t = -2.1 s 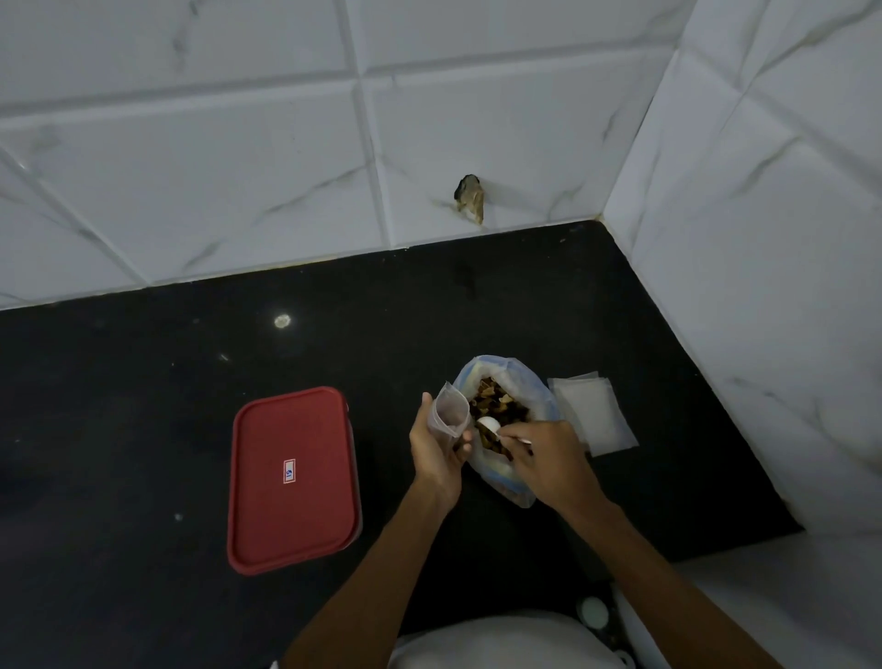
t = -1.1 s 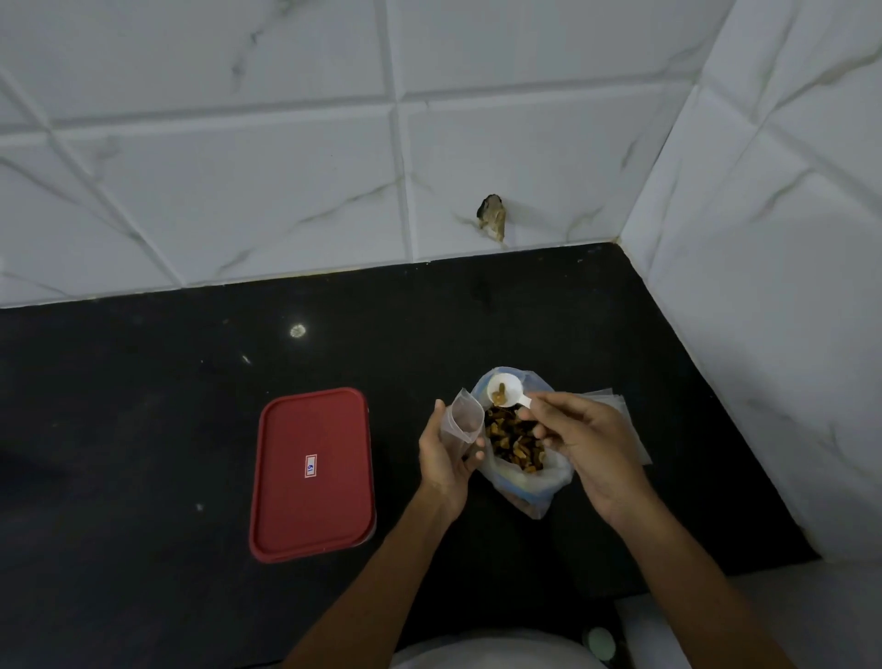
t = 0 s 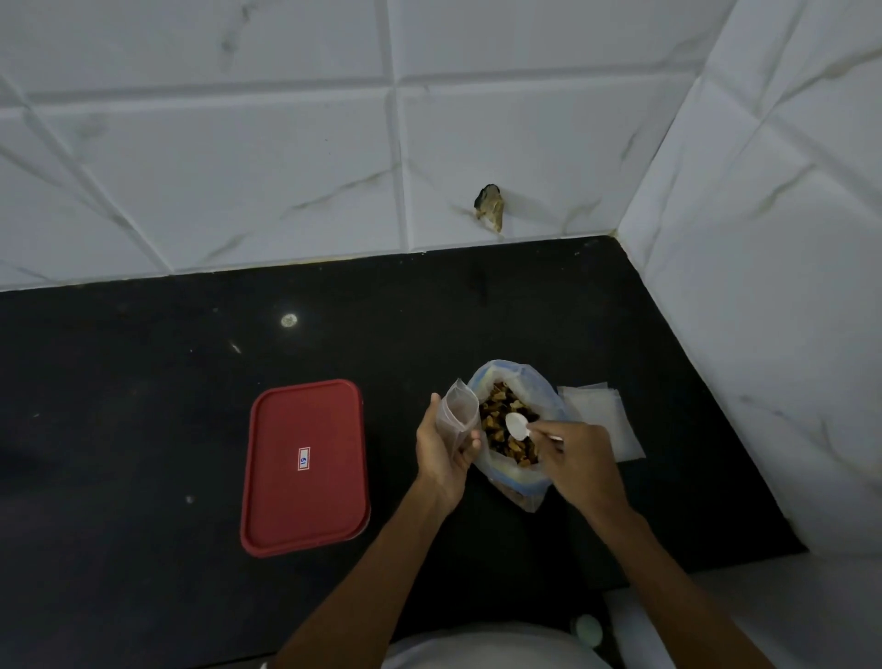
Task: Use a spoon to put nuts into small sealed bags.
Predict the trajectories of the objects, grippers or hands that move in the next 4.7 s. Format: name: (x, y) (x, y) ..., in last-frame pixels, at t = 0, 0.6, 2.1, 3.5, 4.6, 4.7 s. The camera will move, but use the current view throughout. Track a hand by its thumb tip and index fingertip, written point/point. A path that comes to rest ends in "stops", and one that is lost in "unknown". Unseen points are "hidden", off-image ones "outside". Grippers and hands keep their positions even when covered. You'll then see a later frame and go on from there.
small white plastic spoon: (526, 429) (514, 420) (470, 403) (492, 430) stops
small clear zip bag: (456, 417) (460, 417) (449, 419) (463, 380) (456, 366) (457, 365)
left hand: (445, 394)/(476, 401) (447, 392)/(480, 406) (431, 398)/(464, 402) (437, 356)/(457, 358) (440, 338)/(447, 339) (446, 336)/(452, 336)
right hand: (535, 436)/(526, 426) (518, 430)/(508, 427) (492, 448)/(488, 433) (485, 374)/(479, 371) (476, 331)/(490, 301) (474, 330)/(493, 301)

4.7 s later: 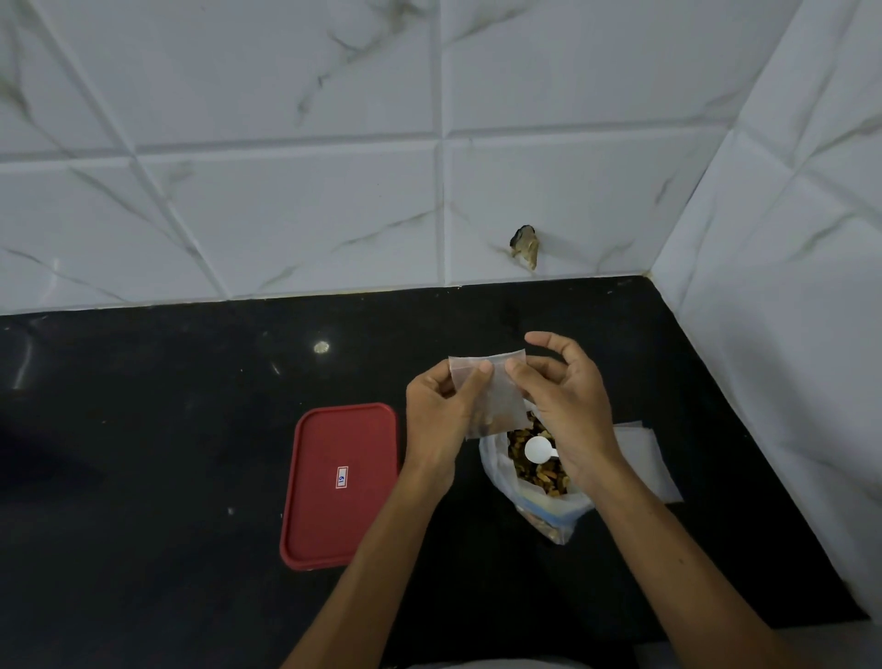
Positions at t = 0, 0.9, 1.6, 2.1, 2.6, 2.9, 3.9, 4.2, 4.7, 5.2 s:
small clear zip bag: (493, 393) (496, 391) (500, 394) (493, 397) (491, 393) (497, 396) (469, 372) (458, 361) (451, 373) (447, 364)
left hand: (485, 365)/(490, 366) (487, 366)/(489, 369) (466, 370)/(477, 369) (479, 367)/(487, 374) (483, 363)/(486, 373) (494, 367)/(491, 367) (447, 356)/(448, 358) (435, 345)/(435, 346) (424, 364)/(425, 356) (455, 359)/(430, 348)
right hand: (512, 360)/(530, 334) (512, 361)/(548, 343) (524, 365)/(560, 354) (515, 372)/(546, 365) (512, 377)/(533, 366) (511, 377)/(534, 366) (490, 356)/(489, 354) (474, 349)/(475, 349) (462, 365)/(469, 379) (493, 349)/(497, 342)

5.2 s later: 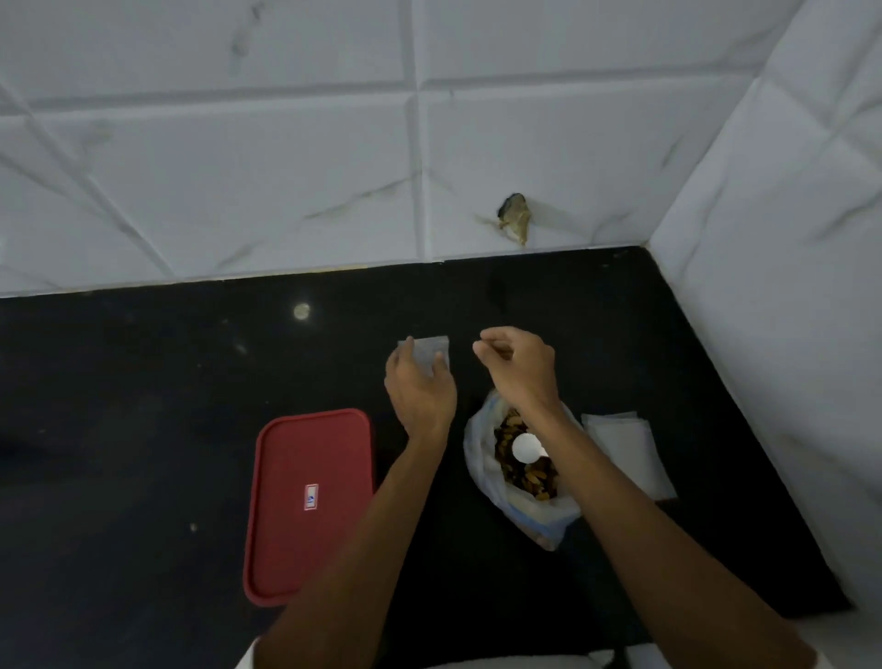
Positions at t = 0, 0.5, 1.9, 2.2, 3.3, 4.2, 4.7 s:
small clear zip bag: (630, 454) (630, 454) (546, 431) (487, 438) (477, 438) (497, 414) (473, 435)
left hand: (437, 353)/(409, 340) (612, 444)/(615, 421) (527, 415)/(523, 394) (456, 416)/(445, 398) (466, 442)/(471, 462) (428, 396)/(452, 388) (454, 408)/(492, 410)
right hand: (479, 344)/(483, 334) (660, 453)/(671, 439) (606, 437)/(614, 416) (524, 433)/(526, 424) (488, 468)/(494, 454) (499, 420)/(499, 415) (473, 439)/(475, 437)

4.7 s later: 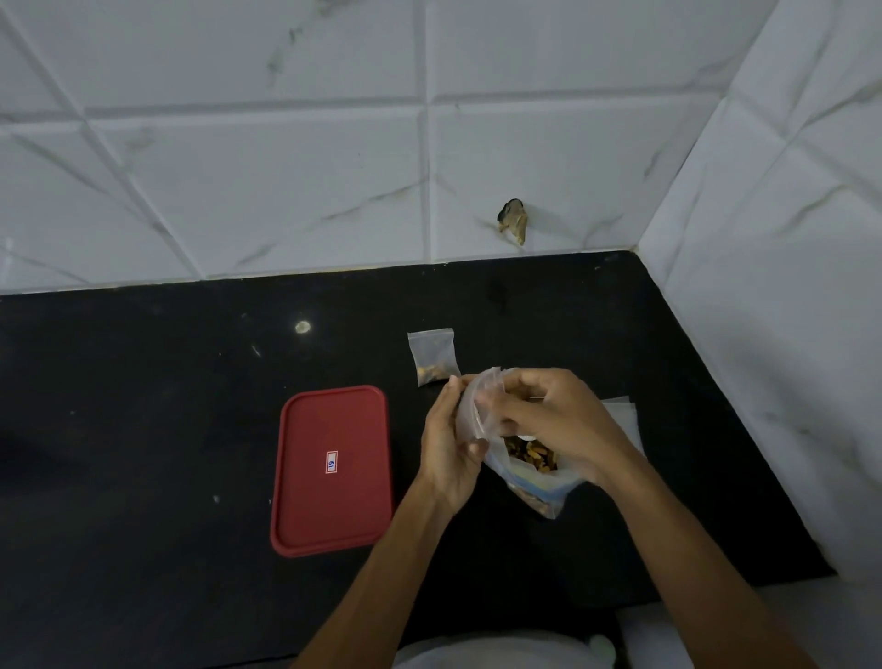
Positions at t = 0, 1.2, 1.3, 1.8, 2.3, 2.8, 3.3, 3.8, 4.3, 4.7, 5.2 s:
small white plastic spoon: (528, 436) (515, 410) (511, 411) (508, 418) (516, 438) (518, 428) (534, 404) (506, 420) (486, 399) (505, 384) (530, 410)
small clear zip bag: (478, 407) (464, 420) (464, 423) (469, 428) (472, 428) (466, 429) (476, 422) (473, 426) (476, 423) (471, 414) (468, 432)
left hand: (462, 377)/(496, 380) (456, 408)/(483, 406) (455, 411)/(483, 409) (458, 410)/(487, 408) (464, 406)/(490, 409) (463, 411)/(490, 409) (462, 407)/(487, 410) (457, 406)/(477, 406) (463, 400)/(497, 405) (463, 401)/(489, 402) (455, 417)/(483, 418)
right hand: (481, 394)/(482, 395) (535, 414)/(528, 407) (529, 420)/(520, 416) (515, 445)/(514, 418) (523, 439)/(514, 440) (535, 429)/(528, 426) (557, 416)/(549, 408) (517, 427)/(511, 416) (503, 455)/(500, 424) (530, 412)/(519, 397) (543, 442)/(537, 424)

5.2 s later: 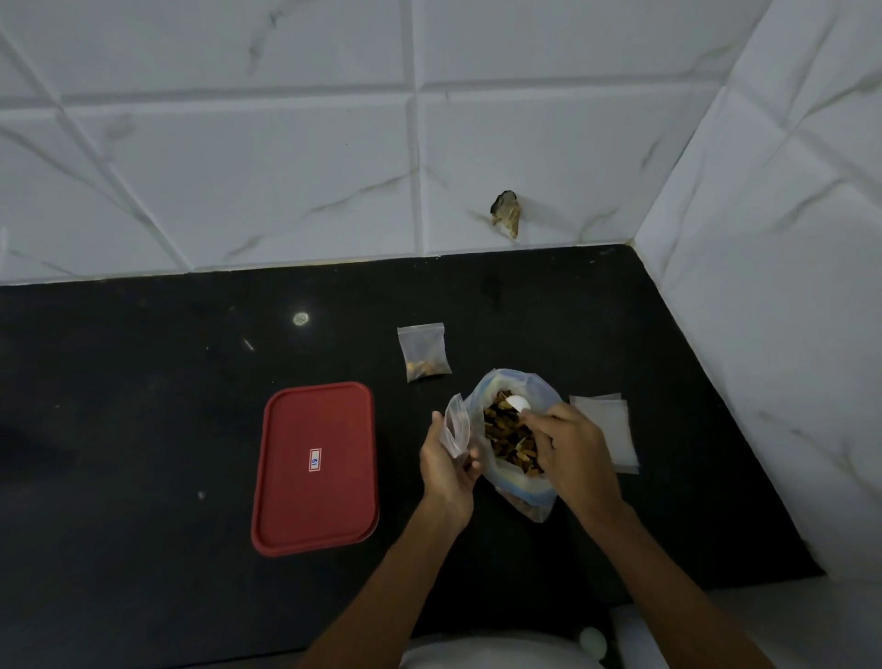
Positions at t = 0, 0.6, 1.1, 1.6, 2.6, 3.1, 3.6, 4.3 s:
small white plastic spoon: (521, 407) (507, 412) (512, 428) (537, 419) (490, 410) (476, 391) (484, 381) (510, 424)
small clear zip bag: (456, 429) (466, 429) (466, 430) (462, 427) (472, 424) (466, 414) (476, 413) (455, 428)
left hand: (442, 414)/(471, 415) (448, 411)/(472, 410) (449, 412)/(472, 412) (448, 410)/(467, 408) (447, 400)/(475, 405) (457, 391)/(487, 395) (468, 392)/(501, 394) (443, 416)/(473, 419)
right hand: (531, 440)/(525, 421) (518, 437)/(510, 428) (511, 426)/(508, 424) (554, 425)/(547, 416) (504, 419)/(486, 404) (516, 420)/(488, 407) (519, 414)/(501, 393) (522, 440)/(513, 431)

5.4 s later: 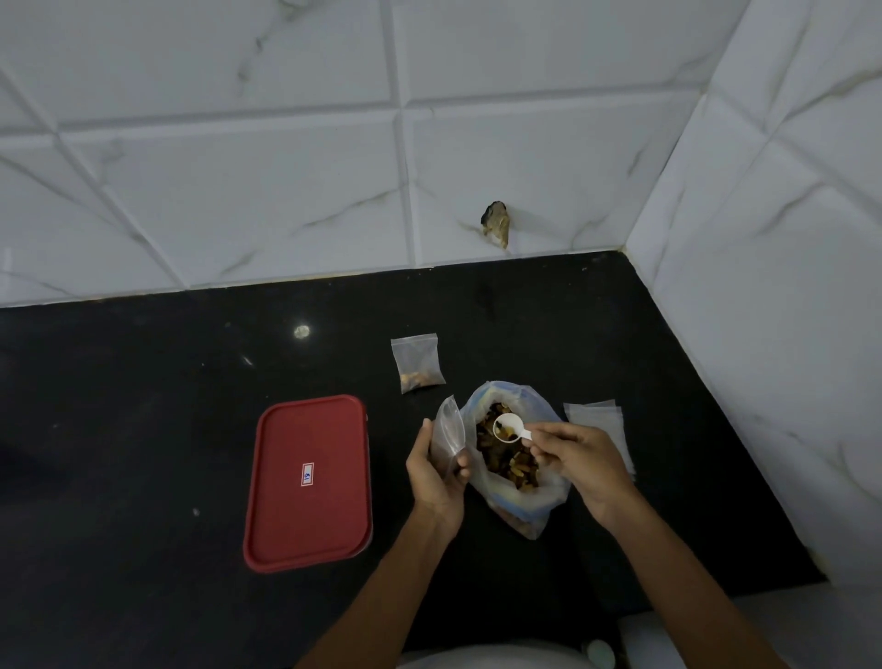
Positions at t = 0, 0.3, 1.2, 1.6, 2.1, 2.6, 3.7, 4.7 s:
small white plastic spoon: (520, 430) (488, 417) (447, 413) (523, 429) (504, 461) stops
small clear zip bag: (448, 436) (452, 430) (458, 422) (460, 417) (459, 403) (465, 373) (460, 353) (454, 358)
left hand: (436, 421)/(462, 423) (437, 415)/(465, 415) (450, 401)/(488, 404) (450, 401)/(478, 408) (433, 394)/(456, 407) (442, 367)/(454, 376) (457, 325)/(462, 326) (430, 331)/(446, 335)
right hand: (535, 438)/(526, 429) (506, 418)/(497, 403) (471, 474)/(472, 454) (538, 429)/(533, 413) (476, 424)/(476, 407) (495, 373)/(489, 368) (472, 317)/(464, 321) (470, 325)/(471, 327)

